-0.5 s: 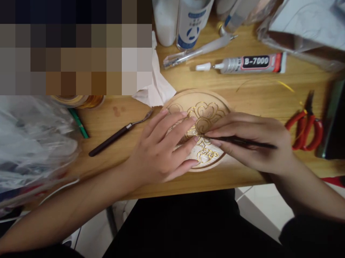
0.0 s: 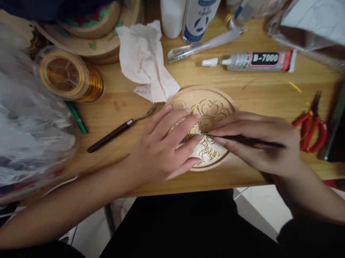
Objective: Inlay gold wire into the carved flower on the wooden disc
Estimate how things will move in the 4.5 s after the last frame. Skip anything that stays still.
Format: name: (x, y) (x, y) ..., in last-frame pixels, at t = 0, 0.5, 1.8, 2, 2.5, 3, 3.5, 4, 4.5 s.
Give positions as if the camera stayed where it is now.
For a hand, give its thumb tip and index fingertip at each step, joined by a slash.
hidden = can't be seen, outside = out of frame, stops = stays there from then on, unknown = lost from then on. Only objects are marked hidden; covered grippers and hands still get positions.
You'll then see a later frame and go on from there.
black tweezers: (245, 140) (244, 140) (242, 144) (241, 148) (244, 147) (261, 151) (243, 149) (240, 153) (239, 155)
left hand: (198, 157)/(197, 139) (200, 155)/(196, 138) (195, 148)/(195, 139) (194, 149)/(195, 140) (193, 148)/(196, 138) (194, 148)/(196, 139) (192, 146)/(196, 138) stops
right hand: (216, 143)/(208, 140) (215, 144)/(210, 140) (211, 144)/(210, 141) (210, 143)/(208, 143) (211, 142)/(210, 143) (219, 146)/(218, 147) (211, 144)/(210, 140) (210, 146)/(206, 144) (210, 147)/(205, 144)

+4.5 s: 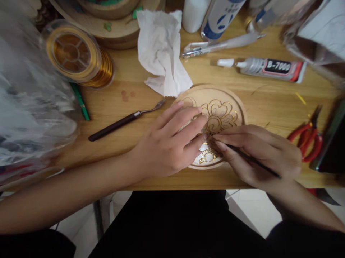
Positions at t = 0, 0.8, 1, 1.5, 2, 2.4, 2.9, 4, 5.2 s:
black tweezers: (246, 157) (269, 155) (293, 144) (317, 140) (303, 146) (297, 145) (335, 144) (329, 142) hidden
left hand: (197, 144)/(202, 140) (198, 145)/(203, 137) (199, 145)/(204, 138) (199, 148)/(207, 141) (197, 150)/(207, 140) (196, 145)/(210, 134) (215, 170)/(226, 134) (209, 173)/(216, 138) (249, 163)/(255, 172)
right hand: (216, 147)/(214, 143) (229, 145)/(230, 138) (242, 134)/(246, 133) (264, 127)/(269, 131) (254, 136)/(255, 139) (250, 135)/(253, 139) (283, 127)/(287, 131) (279, 127)/(278, 132) unknown

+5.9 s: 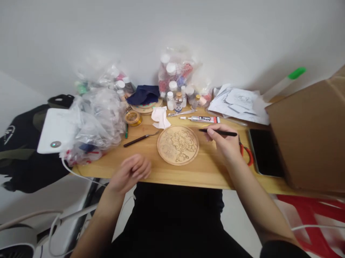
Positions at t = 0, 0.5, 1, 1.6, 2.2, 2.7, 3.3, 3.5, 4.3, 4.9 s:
black tweezers: (218, 132) (215, 132) (215, 133) (202, 135) (197, 136) (198, 132) (190, 144) (190, 145) (188, 148) (187, 148)
right hand: (206, 130)/(206, 131) (203, 129)/(204, 130) (204, 130)/(204, 131) (192, 134)/(192, 133) (190, 140)/(186, 130) (194, 138)/(193, 127) (187, 148)/(184, 141) (187, 149)/(183, 142) stops

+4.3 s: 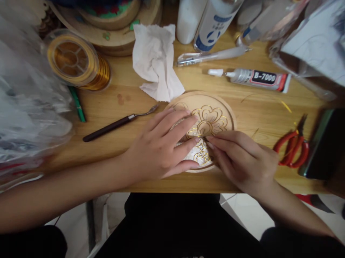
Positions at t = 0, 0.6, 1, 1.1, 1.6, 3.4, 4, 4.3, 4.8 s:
black tweezers: (218, 149) (216, 149) (210, 153) (209, 152) (218, 150) hidden (237, 157) (236, 157) (234, 159)
left hand: (198, 161)/(194, 139) (199, 161)/(194, 139) (198, 165)/(194, 140) (198, 164)/(195, 140) (192, 157)/(196, 142) (192, 157)/(194, 142) (192, 158)/(191, 141) (194, 157)/(190, 141) (195, 156)/(190, 141)

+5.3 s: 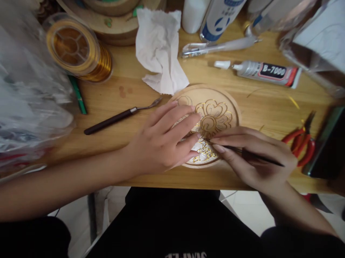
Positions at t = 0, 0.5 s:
black tweezers: (245, 153) (257, 157)
right hand: (214, 149)/(212, 144) (218, 154)/(218, 151)

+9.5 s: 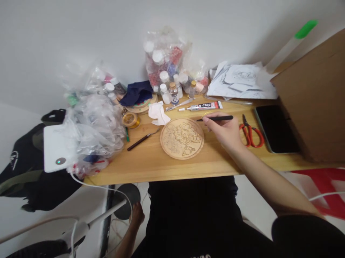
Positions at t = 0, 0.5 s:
left hand: (146, 211)/(143, 204) (152, 199)/(147, 194)

